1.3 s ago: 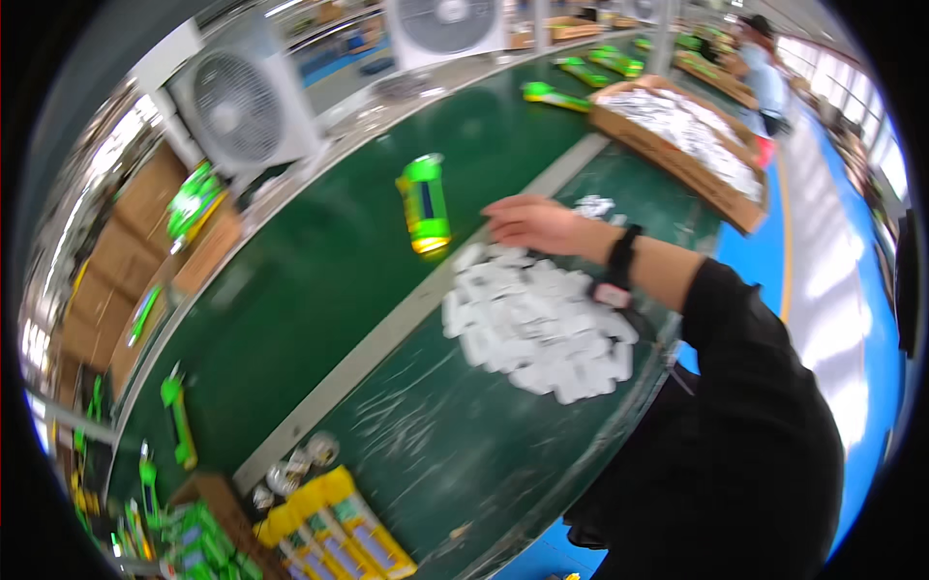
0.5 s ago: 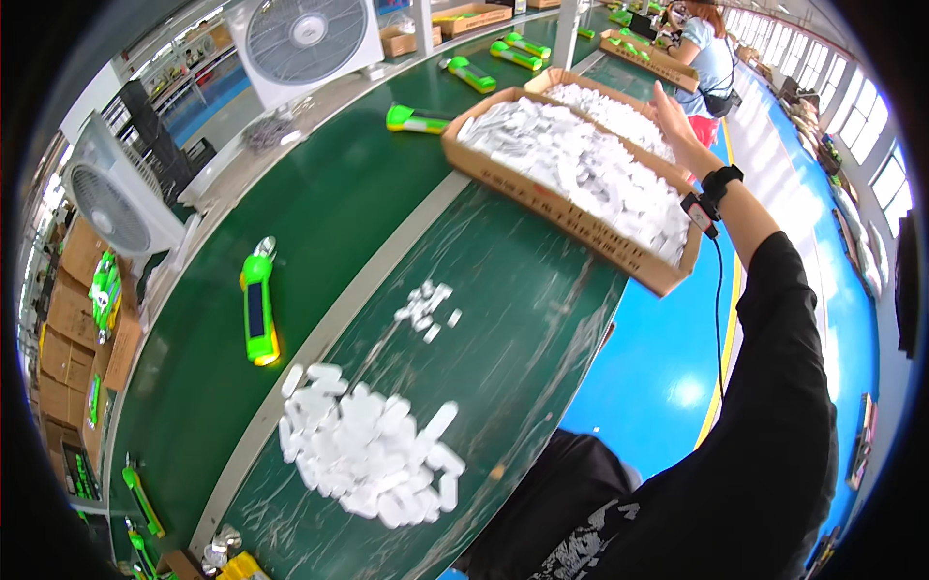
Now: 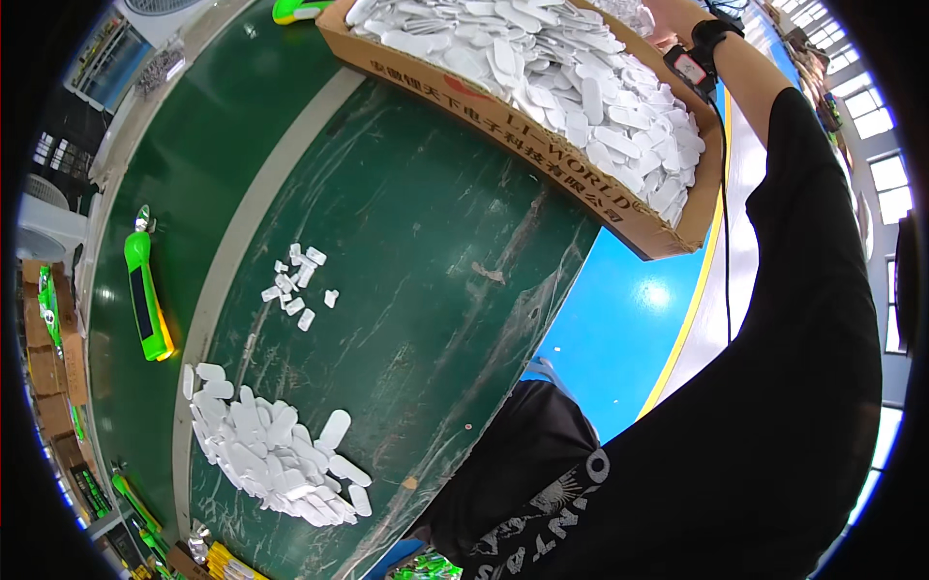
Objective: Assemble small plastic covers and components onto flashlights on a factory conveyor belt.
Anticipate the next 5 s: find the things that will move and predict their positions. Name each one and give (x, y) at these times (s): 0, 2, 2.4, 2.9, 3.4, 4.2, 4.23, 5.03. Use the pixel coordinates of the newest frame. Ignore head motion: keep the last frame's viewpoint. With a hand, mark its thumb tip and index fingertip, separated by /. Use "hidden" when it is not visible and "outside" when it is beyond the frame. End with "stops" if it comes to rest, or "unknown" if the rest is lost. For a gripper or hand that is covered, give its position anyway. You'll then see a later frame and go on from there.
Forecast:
handful of small white plastic parts: hidden hidden (647, 17) outside (322, 212) (361, 228) (361, 228) hidden
left hand: outside (303, 557)/(296, 550) (311, 552)/(302, 544) (248, 511)/(237, 507) (143, 475)/(140, 458) (147, 433)/(145, 408) (146, 429)/(144, 404) (154, 400)/(158, 380)
right hand: (631, 63)/(633, 26) (622, 1)/(625, 4) (625, 1)/(626, 5) (444, 18)/outside (365, 249)/(324, 214) (263, 172)/(293, 135) (253, 169)/(283, 135) (155, 333)/(127, 268)

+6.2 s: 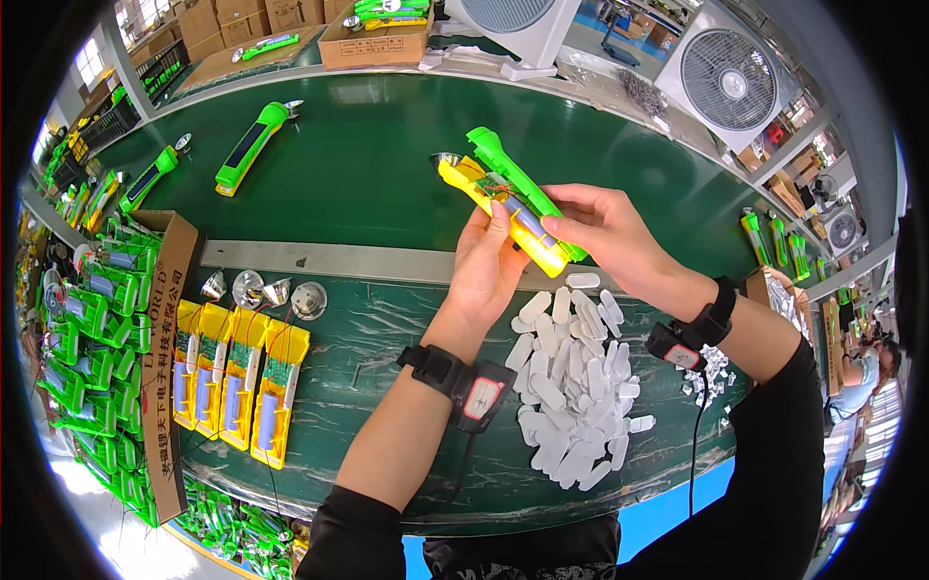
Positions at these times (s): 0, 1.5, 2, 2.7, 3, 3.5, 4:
green and yellow flashlight: (511, 203) (528, 233) (531, 232) (530, 232) (521, 225) (520, 224) (527, 233)
white oval plastic cover: hidden (591, 259) (578, 220) (535, 205) (508, 215) (509, 217) (501, 212)
left hand: (491, 200)/(515, 187) (555, 247)/(539, 213) (564, 250)/(547, 218) (570, 251)/(538, 204) (565, 252)/(532, 194) (566, 250)/(537, 195) (515, 207)/(529, 212)
right hand: (547, 223)/(537, 196) (593, 270)/(579, 220) (581, 217)/(583, 212) (554, 210)/(557, 200) (523, 214)/(530, 208) (521, 225)/(528, 223) (555, 271)/(570, 222)

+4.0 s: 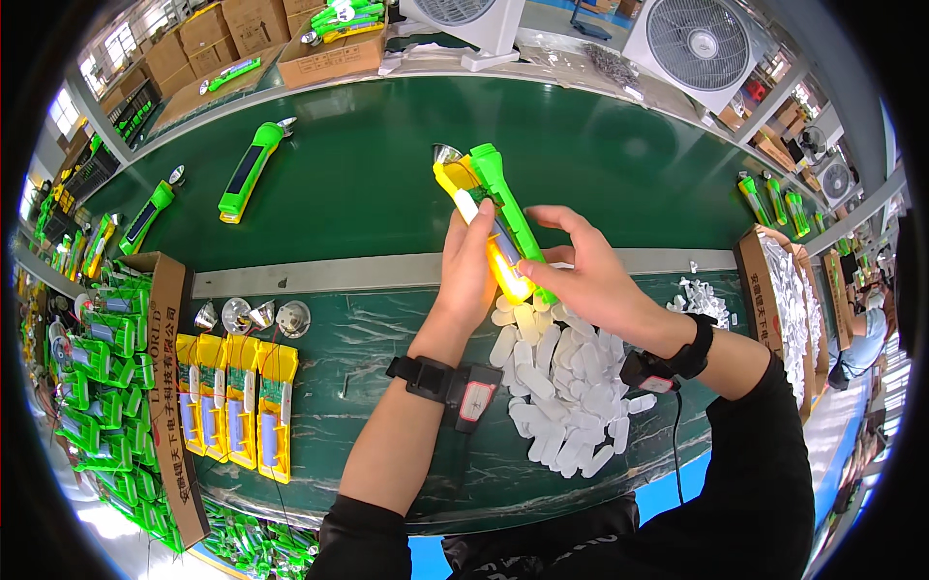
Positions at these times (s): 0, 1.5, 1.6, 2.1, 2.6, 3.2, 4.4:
green and yellow flashlight: (493, 225) (489, 235) (491, 235) (491, 228) (494, 234) (486, 242) (498, 248)
white oval plastic cover: (467, 207) (456, 218) (459, 218) (490, 220) (478, 219) (459, 221) (512, 223)
left hand: (480, 200)/(497, 203) (482, 206)/(488, 207) (485, 205)/(494, 207) (468, 193)/(502, 190) (509, 211)/(520, 209) (494, 217)/(504, 207) (507, 235)/(521, 234)
right hand: (527, 261)/(539, 208) (526, 248)/(504, 248) (524, 255)/(510, 247) (510, 265)/(519, 244) (517, 287)/(534, 252) (527, 238)/(537, 230) (681, 298)/(686, 285)

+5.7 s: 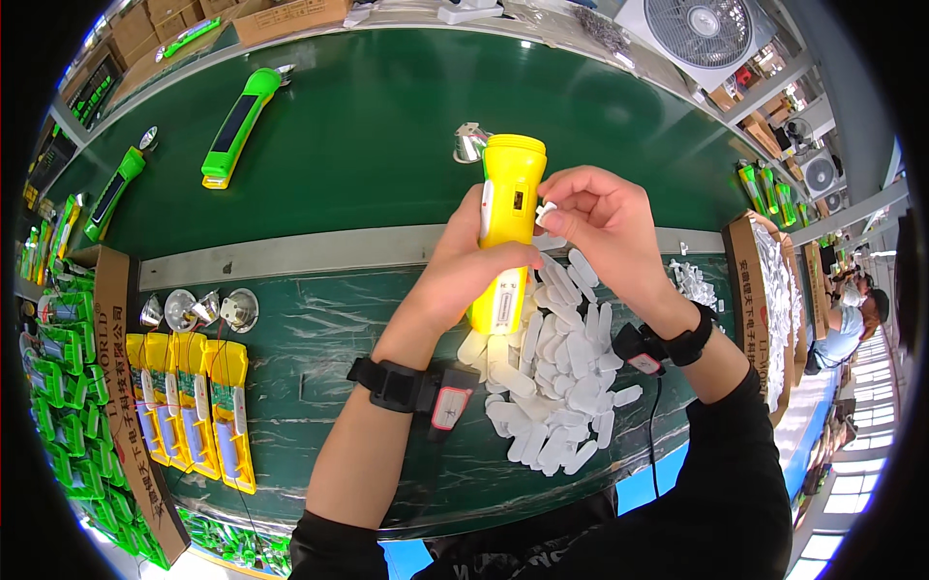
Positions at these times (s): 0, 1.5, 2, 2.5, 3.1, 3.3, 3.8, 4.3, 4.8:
green and yellow flashlight: (505, 232) (604, 229) (643, 261) (661, 159) (687, 152) stops
white oval plastic cover: (486, 207) (457, 194) (444, 207) hidden hidden hidden hidden hidden hidden
handful of small white plastic parts: hidden hidden hidden hidden hidden hidden (796, 308) (772, 264) (696, 298)
left hand: (537, 249)/(525, 194) (424, 176)/(458, 187) (417, 177)/(445, 191) (547, 168)/(514, 108) (481, 76)/(444, 85) (331, 119)/(349, 115) (314, 147)/(342, 148) (328, 151)/(354, 152) (348, 149)/(371, 150)
right hand: (549, 219)/(547, 199) (754, 192)/(740, 191) (791, 353)/(802, 339) (779, 334)/(785, 296) (781, 337)/(785, 317) (786, 318)/(787, 301) (790, 324)/(794, 305) (767, 286)/(767, 261) (703, 317)/(690, 290)

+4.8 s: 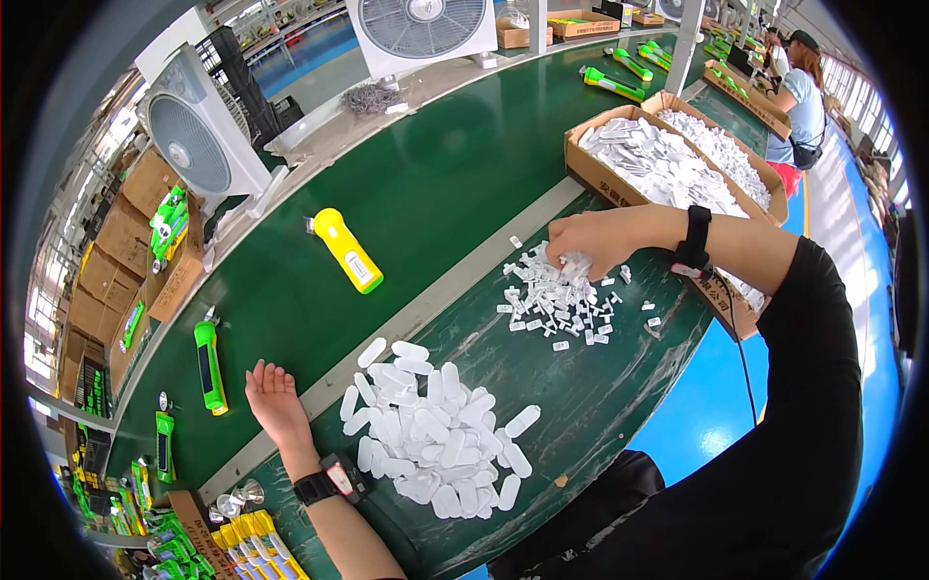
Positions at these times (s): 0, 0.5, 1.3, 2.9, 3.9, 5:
left hand: (245, 375)/(261, 362) (248, 373)/(261, 360) (253, 370)/(260, 354) (288, 364)/(284, 355) (294, 356)/(292, 348) (304, 346)/(298, 340)
right hand: (596, 276)/(561, 266) (598, 268)/(560, 250) (605, 273)/(606, 264) (747, 196)/(724, 164) (765, 167)/(767, 179) (486, 220)/(475, 212)

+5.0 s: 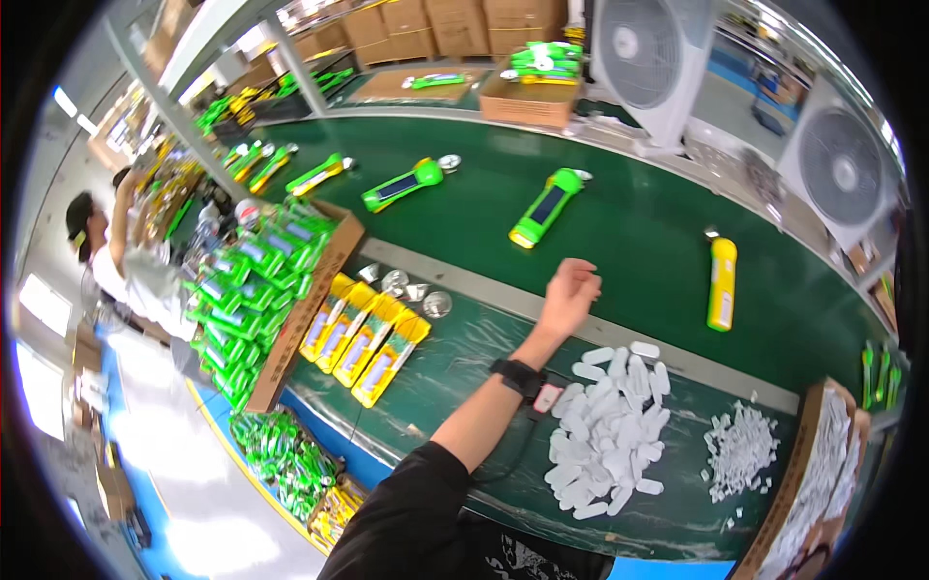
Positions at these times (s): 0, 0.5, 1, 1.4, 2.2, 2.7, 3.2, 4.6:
green and yellow flashlight: (546, 207) (546, 207) (546, 207) (546, 207) (546, 207) (546, 207) (557, 210) (562, 268)
left hand: (594, 279)/(591, 269) (588, 279)/(584, 267) (595, 281)/(588, 271) (599, 280)/(591, 270) (573, 264)/(569, 257) (560, 258)/(554, 252) (558, 255)/(552, 250) (565, 251)/(597, 253)
right hand: (747, 355)/(747, 341) (781, 461)/(780, 449) (753, 447)/(753, 435) (733, 446)/(740, 425) (666, 359)/(667, 323) (585, 213)/(592, 222) (557, 215)/(566, 222) (594, 301)/(603, 281)

